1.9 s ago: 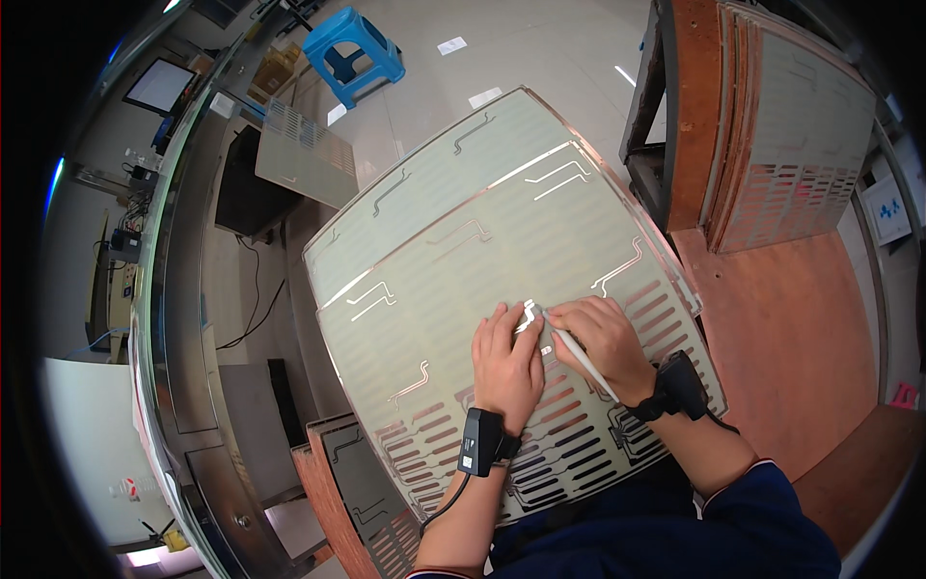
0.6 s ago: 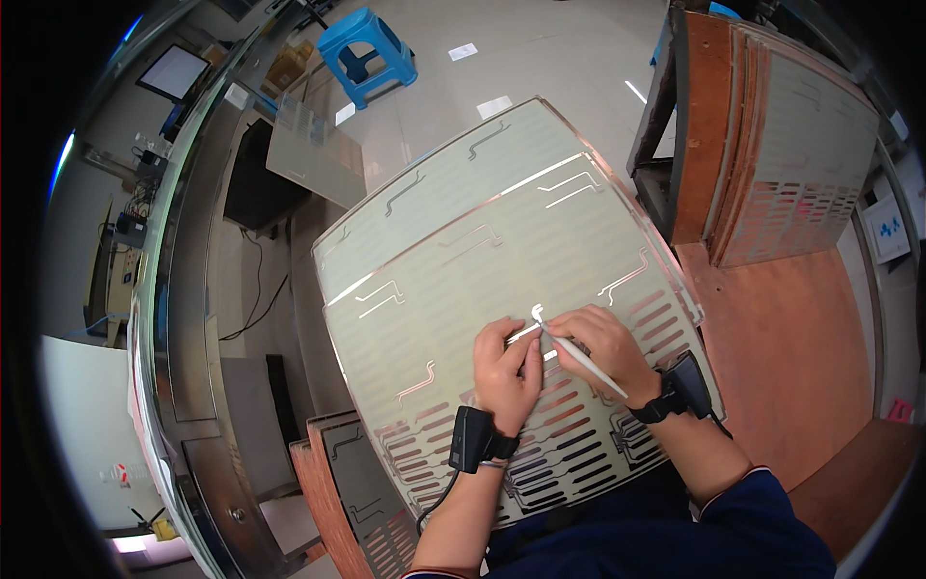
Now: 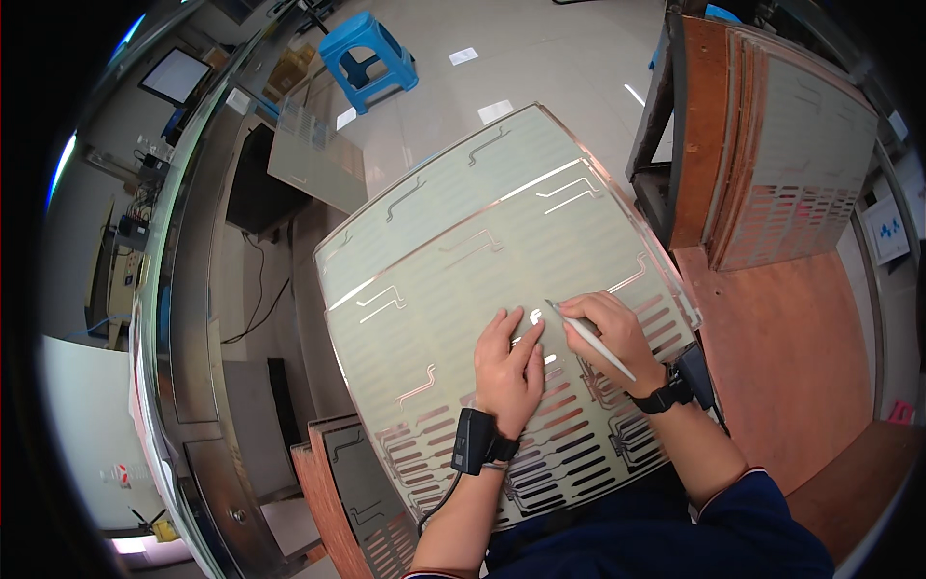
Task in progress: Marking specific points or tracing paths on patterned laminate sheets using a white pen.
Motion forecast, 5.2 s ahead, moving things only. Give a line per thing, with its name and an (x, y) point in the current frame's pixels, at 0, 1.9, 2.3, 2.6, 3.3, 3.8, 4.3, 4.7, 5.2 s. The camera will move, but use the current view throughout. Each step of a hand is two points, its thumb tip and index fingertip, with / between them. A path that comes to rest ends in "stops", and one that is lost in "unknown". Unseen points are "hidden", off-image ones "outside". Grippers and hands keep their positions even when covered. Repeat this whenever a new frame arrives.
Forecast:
white pen: (593, 342) (619, 317) (613, 308) (610, 312) (690, 263) (632, 296) stops
left hand: (533, 347)/(540, 324) (534, 348)/(541, 320) (534, 346)/(541, 319) (521, 345)/(524, 323) (514, 340)/(519, 315) (575, 311)/(582, 282) stops
right hand: (569, 330)/(566, 314) (598, 300)/(600, 287) (596, 289)/(597, 276) (591, 296)/(589, 278) (657, 246)/(649, 237) (605, 295)/(596, 279) stops

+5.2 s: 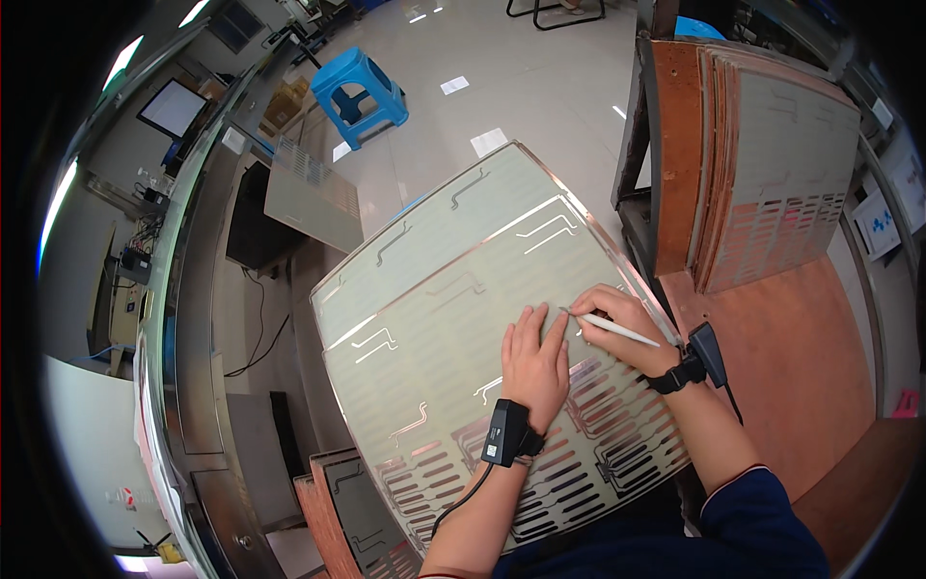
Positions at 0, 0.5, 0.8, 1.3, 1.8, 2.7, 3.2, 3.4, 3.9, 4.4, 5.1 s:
white pen: (613, 327) (615, 324) (617, 325) (590, 327) (585, 322) (587, 316) (588, 313) (591, 308) (591, 307) (587, 316) (584, 287)
left hand: (562, 344)/(564, 314) (561, 344)/(563, 312) (561, 345)/(563, 313) (537, 341)/(538, 327) (541, 343)/(539, 317) stops
right hand: (586, 325)/(580, 312) (584, 324)/(578, 312) (585, 323)/(580, 313) (563, 322)/(555, 311) (555, 323)/(549, 311) unknown

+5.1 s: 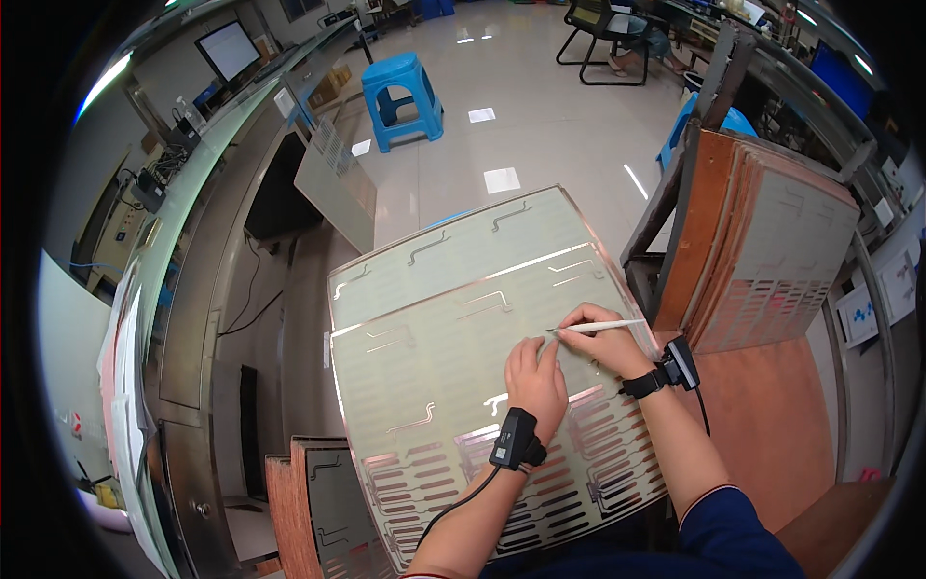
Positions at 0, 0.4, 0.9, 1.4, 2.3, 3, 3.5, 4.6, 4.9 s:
white pen: (598, 326) (596, 329) (597, 325) (539, 393) (698, 371) (688, 414) (709, 382) (515, 369) (506, 378)
green laminate sheet with copper traces: (501, 376) (501, 376) (501, 376) (501, 376) (517, 376) (495, 384) (489, 397) (483, 407) (478, 404)
left hand: (553, 365)/(554, 340) (553, 367)/(555, 342) (554, 365)/(554, 341) (493, 364)/(482, 341) (451, 380)/(455, 361) (338, 437)/(354, 455) (322, 455)/(343, 467) (356, 452)/(370, 461) (323, 405)/(334, 406)
right hand: (565, 333)/(566, 329) (560, 333)/(566, 330) (560, 331)/(568, 330) (521, 366)/(515, 345) (674, 352)/(666, 347) (671, 396)/(673, 404) (698, 357)/(696, 350) (489, 359)/(484, 346) (487, 370)/(477, 355)

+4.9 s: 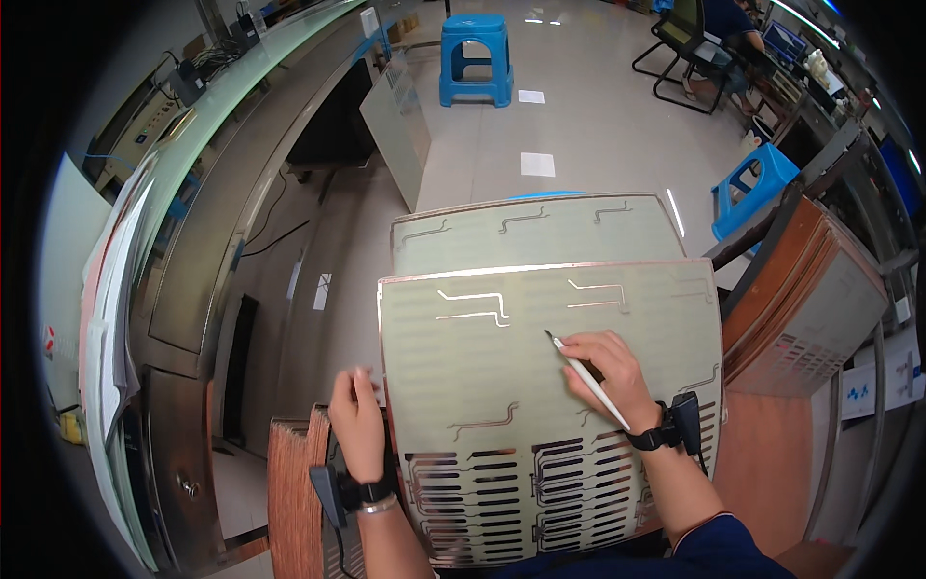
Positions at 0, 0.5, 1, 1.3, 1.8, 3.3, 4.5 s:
white pen: (590, 382) (581, 351) (591, 337) (590, 336) (555, 337) (475, 346) (477, 394)
left hand: (360, 371)/(369, 373) (379, 306)/(392, 308) (380, 308)/(395, 308) (382, 307)/(396, 309) (388, 306)/(399, 309) (400, 300)/(415, 299) (404, 296)/(414, 294)
right hand: (568, 369)/(568, 352) (560, 337)/(558, 320) (564, 320)/(565, 304) (565, 317)/(565, 304) (529, 324)/(525, 307) (448, 338)/(439, 322) (449, 389)/(443, 381)

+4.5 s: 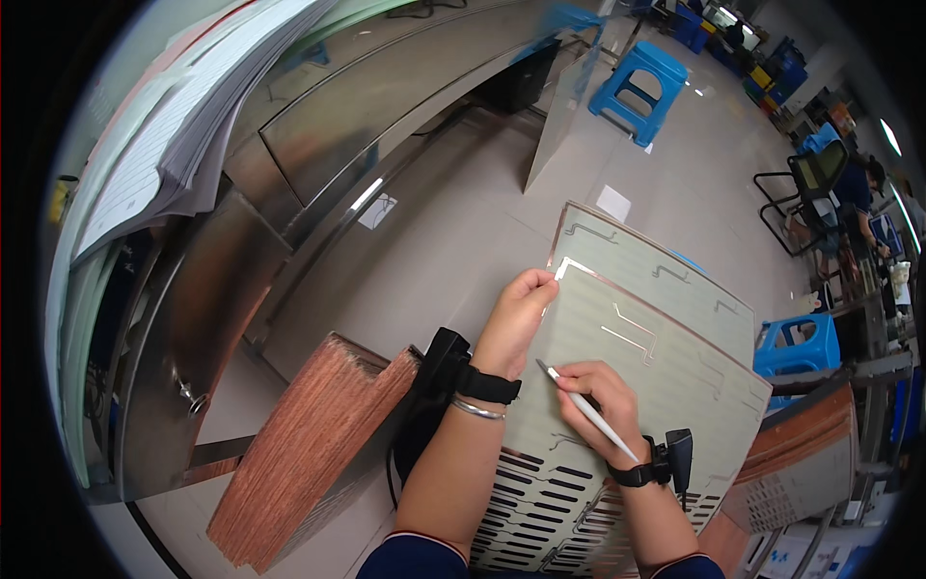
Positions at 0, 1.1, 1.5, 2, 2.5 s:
white pen: (590, 413) (595, 410) (601, 395) (598, 394) (595, 385)
right hand: (558, 394)/(565, 386) (562, 390)/(567, 381) (573, 374)/(576, 361) (569, 370)/(575, 359) (569, 360)/(575, 348)

